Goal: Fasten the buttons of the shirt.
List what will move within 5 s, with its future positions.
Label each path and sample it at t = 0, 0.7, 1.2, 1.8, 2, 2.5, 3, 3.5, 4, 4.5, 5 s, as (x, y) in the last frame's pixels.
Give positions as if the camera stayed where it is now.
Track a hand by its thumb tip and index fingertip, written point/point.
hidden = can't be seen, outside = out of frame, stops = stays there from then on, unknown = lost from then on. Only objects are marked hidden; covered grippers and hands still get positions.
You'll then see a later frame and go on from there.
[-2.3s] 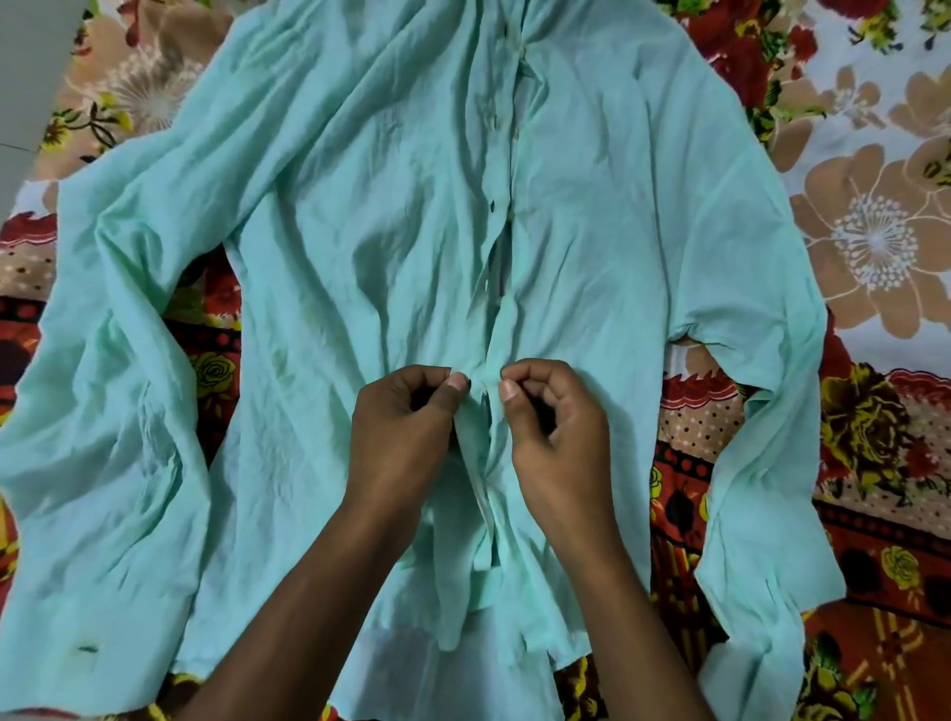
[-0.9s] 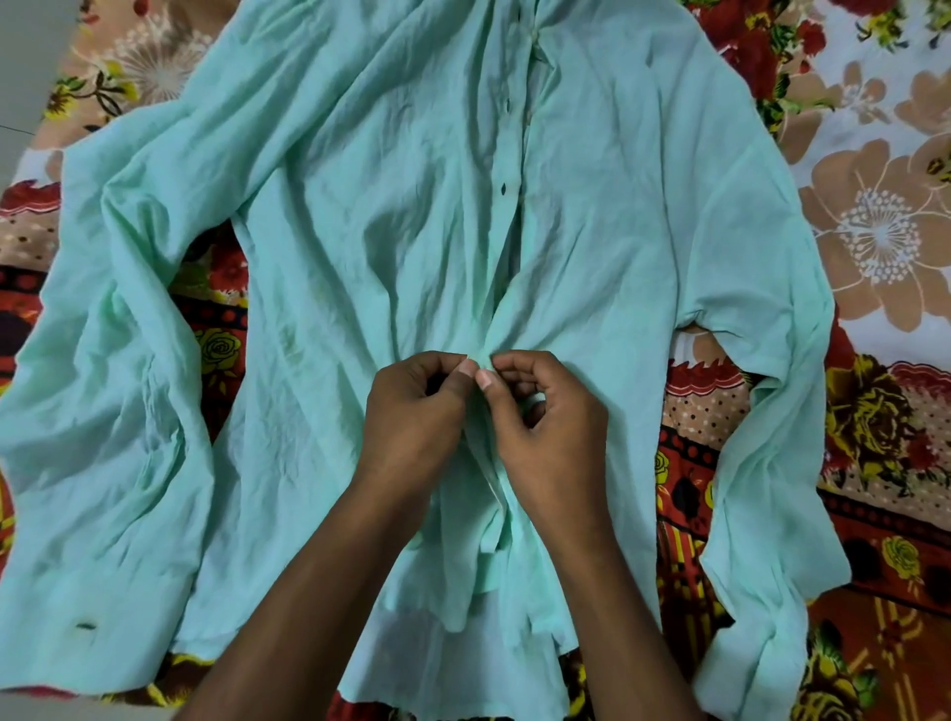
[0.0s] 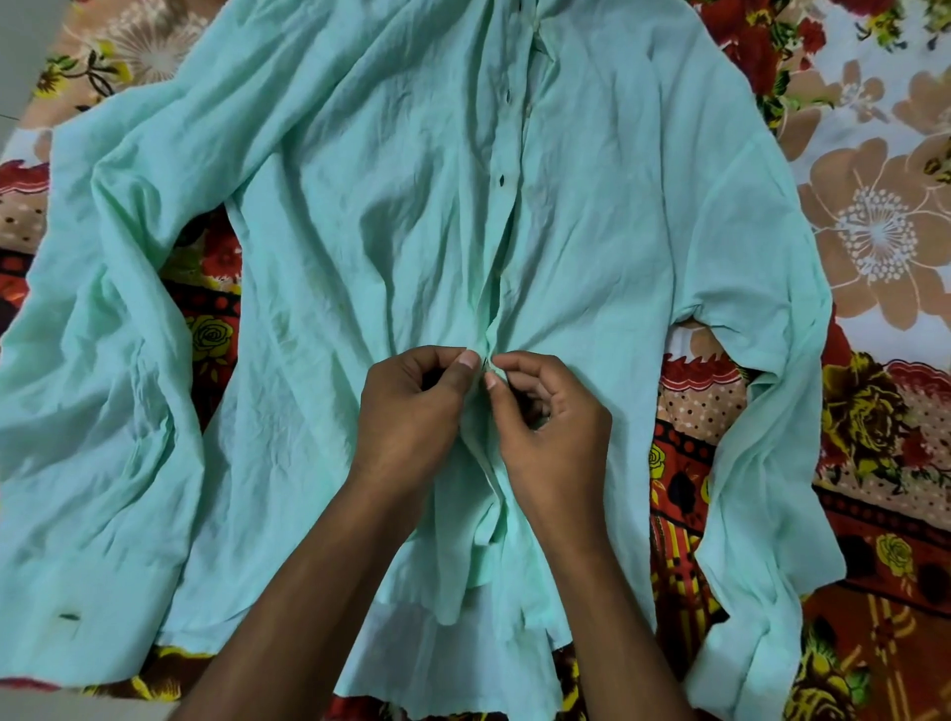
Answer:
left hand: (469, 354)/(487, 368) (470, 357)/(487, 372) (466, 381)/(489, 371) (486, 380)/(478, 379) (477, 373)/(479, 374) (517, 310)/(478, 296) (460, 271)/(461, 293) (470, 261)/(473, 275) (473, 251)/(478, 258) (463, 265)/(493, 251) (481, 273)/(487, 276)
right hand: (495, 372)/(497, 359) (507, 367)/(504, 359) (498, 364)/(494, 356) (490, 360)/(481, 369) (497, 359)/(481, 376) (549, 324)/(536, 309) (478, 289)/(488, 286) (489, 280)/(496, 272) (498, 254)/(492, 255) (503, 258)/(497, 258) (505, 271)/(504, 277)

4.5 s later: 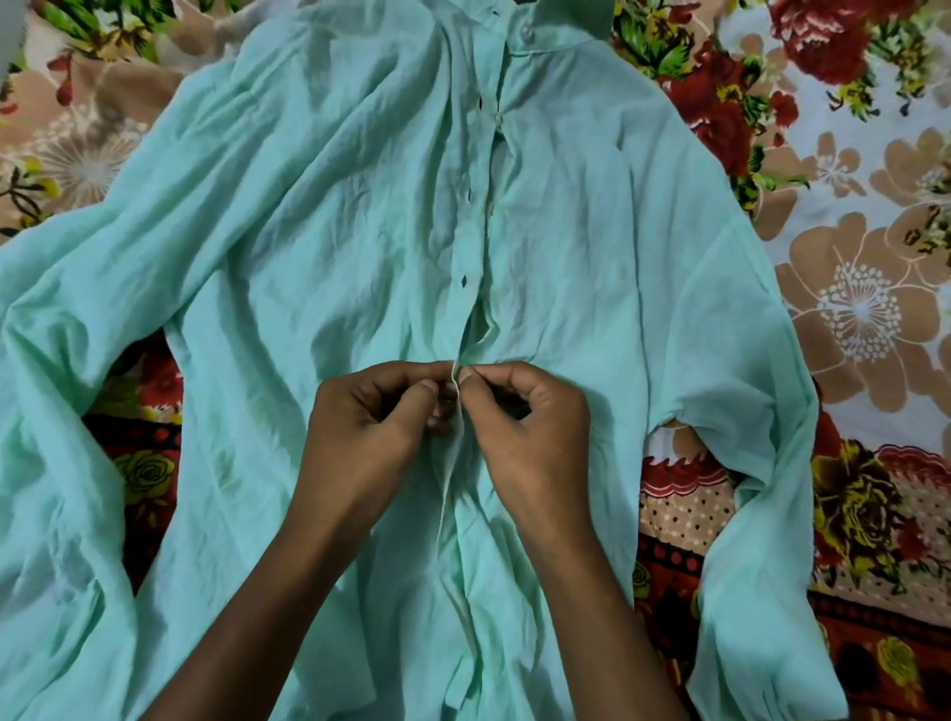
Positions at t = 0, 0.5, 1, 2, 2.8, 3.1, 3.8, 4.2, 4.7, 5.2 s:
left hand: (425, 385)/(456, 374) (446, 387)/(452, 392) (457, 279)/(456, 284) (447, 282)/(462, 276) (482, 194)/(458, 196) (476, 191)/(458, 193) (456, 179)/(462, 181) (455, 179)/(465, 188) (473, 199)/(468, 201) (480, 196)/(470, 198)
right hand: (469, 374)/(462, 374) (472, 385)/(471, 390) (487, 290)/(480, 279) (477, 271)/(474, 276) (525, 216)/(523, 219) (499, 206)/(500, 191) (484, 191)/(478, 199) (485, 189)/(478, 190) (492, 196)/(481, 201) (496, 188)/(477, 189)

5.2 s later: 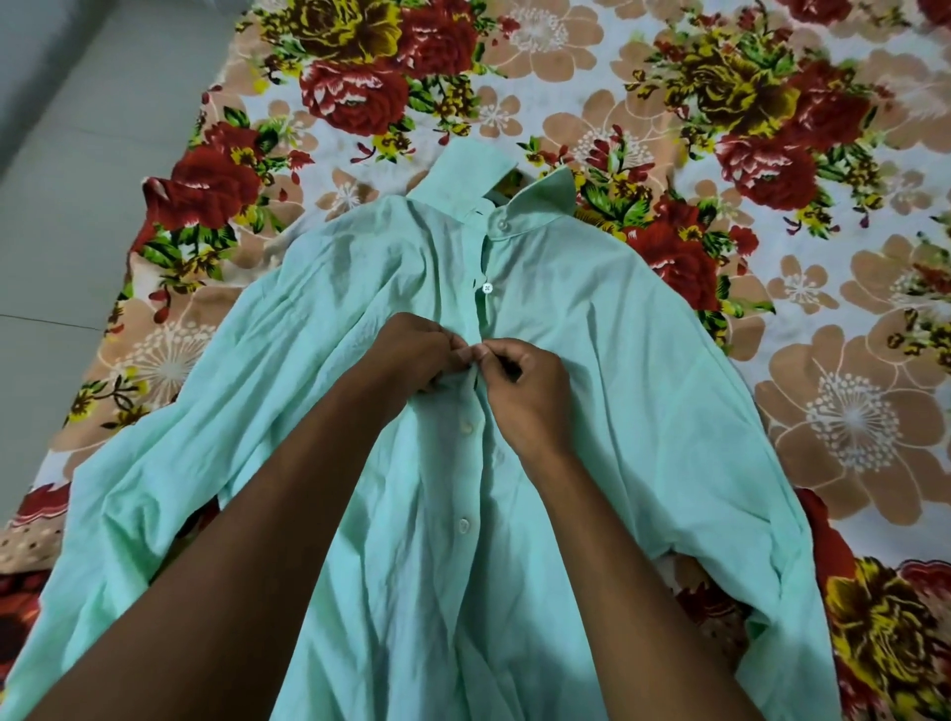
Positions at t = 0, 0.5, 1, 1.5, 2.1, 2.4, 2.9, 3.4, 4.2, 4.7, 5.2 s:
mint green button-up shirt: (450, 525) (452, 527) (455, 532) (454, 535) (454, 538) (455, 538) (456, 540) (463, 511) (463, 493) stops
left hand: (473, 354)/(463, 361) (468, 354)/(460, 363) (476, 352)/(462, 366) (467, 287)/(467, 297) (468, 282)/(473, 288) (468, 280)/(477, 291) (474, 286)/(476, 290) (488, 222)/(474, 215) (462, 211)/(465, 216) (473, 214)/(478, 220) (477, 221)/(483, 218)
right hand: (485, 348)/(470, 349) (492, 348)/(483, 350) (499, 354)/(507, 351) (488, 285)/(486, 288) (487, 280)/(480, 287) (490, 279)/(482, 291) (490, 275)/(495, 291) (494, 220)/(502, 224) (503, 225)/(491, 225) (497, 216)/(493, 212) (492, 215)/(492, 211)

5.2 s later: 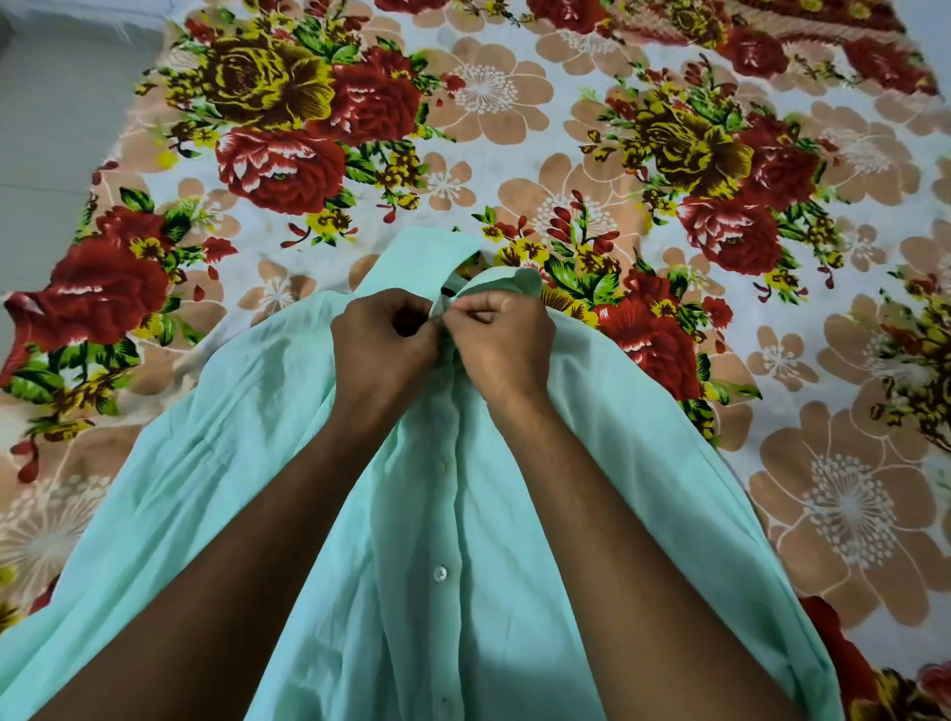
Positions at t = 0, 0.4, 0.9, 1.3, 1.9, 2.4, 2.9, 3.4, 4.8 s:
mint green button-up shirt: (438, 647) (439, 649) (439, 655) (440, 659) (429, 704) (429, 704) outside outside outside
left hand: (433, 323)/(440, 319) (437, 332)/(449, 325) (439, 325)/(443, 333) (433, 330)/(441, 335) (230, 436)/(232, 436) outside outside outside outside
right hand: (450, 312)/(450, 307) (454, 321)/(451, 318) (444, 308)/(444, 315) (454, 322)/(454, 324) (286, 460)/(279, 433) outside outside outside outside

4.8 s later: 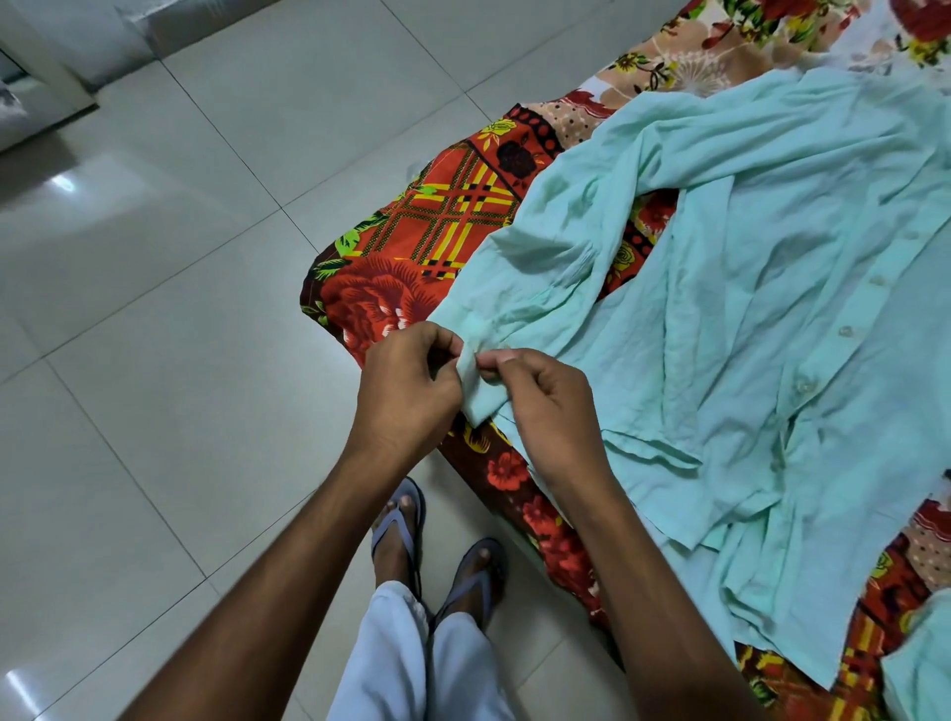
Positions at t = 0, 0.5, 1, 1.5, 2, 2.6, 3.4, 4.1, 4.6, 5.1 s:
mint green button-up shirt: (817, 330) (821, 328) (825, 325) (825, 325) outside outside (947, 384) (935, 394) (920, 403) (920, 417)
left hand: (445, 364)/(463, 355) (462, 362)/(466, 346) (455, 341)/(460, 332) (897, 499)/(915, 478) outside outside outside outside outside outside
right hand: (503, 355)/(479, 366) (482, 363)/(481, 370) (521, 354)/(532, 391) (921, 519)/(915, 510) outside outside outside outside outside outside

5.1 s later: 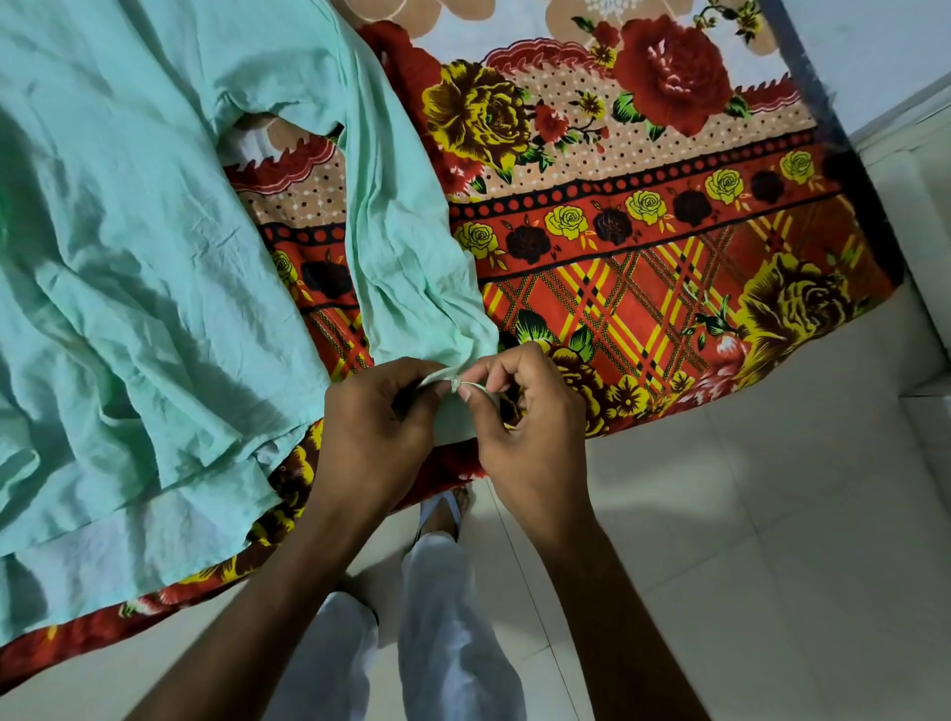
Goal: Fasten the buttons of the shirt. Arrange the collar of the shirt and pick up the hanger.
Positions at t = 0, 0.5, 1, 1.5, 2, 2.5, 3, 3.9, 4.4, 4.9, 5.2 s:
mint green button-up shirt: (52, 171) (56, 176) (56, 177) (60, 179) (39, 184) outside outside outside outside outside outside
left hand: (440, 380)/(451, 369) (446, 390)/(457, 372) (441, 405)/(446, 383) (462, 425)/(466, 404) (468, 403)/(461, 394) (413, 329)/(403, 339) outside outside outside outside outside
right hand: (469, 382)/(496, 392) (469, 389)/(469, 353) (487, 387)/(477, 372) (499, 401)/(481, 382) (493, 400)/(494, 388) (446, 302)/(445, 276) outside outside outside outside outside

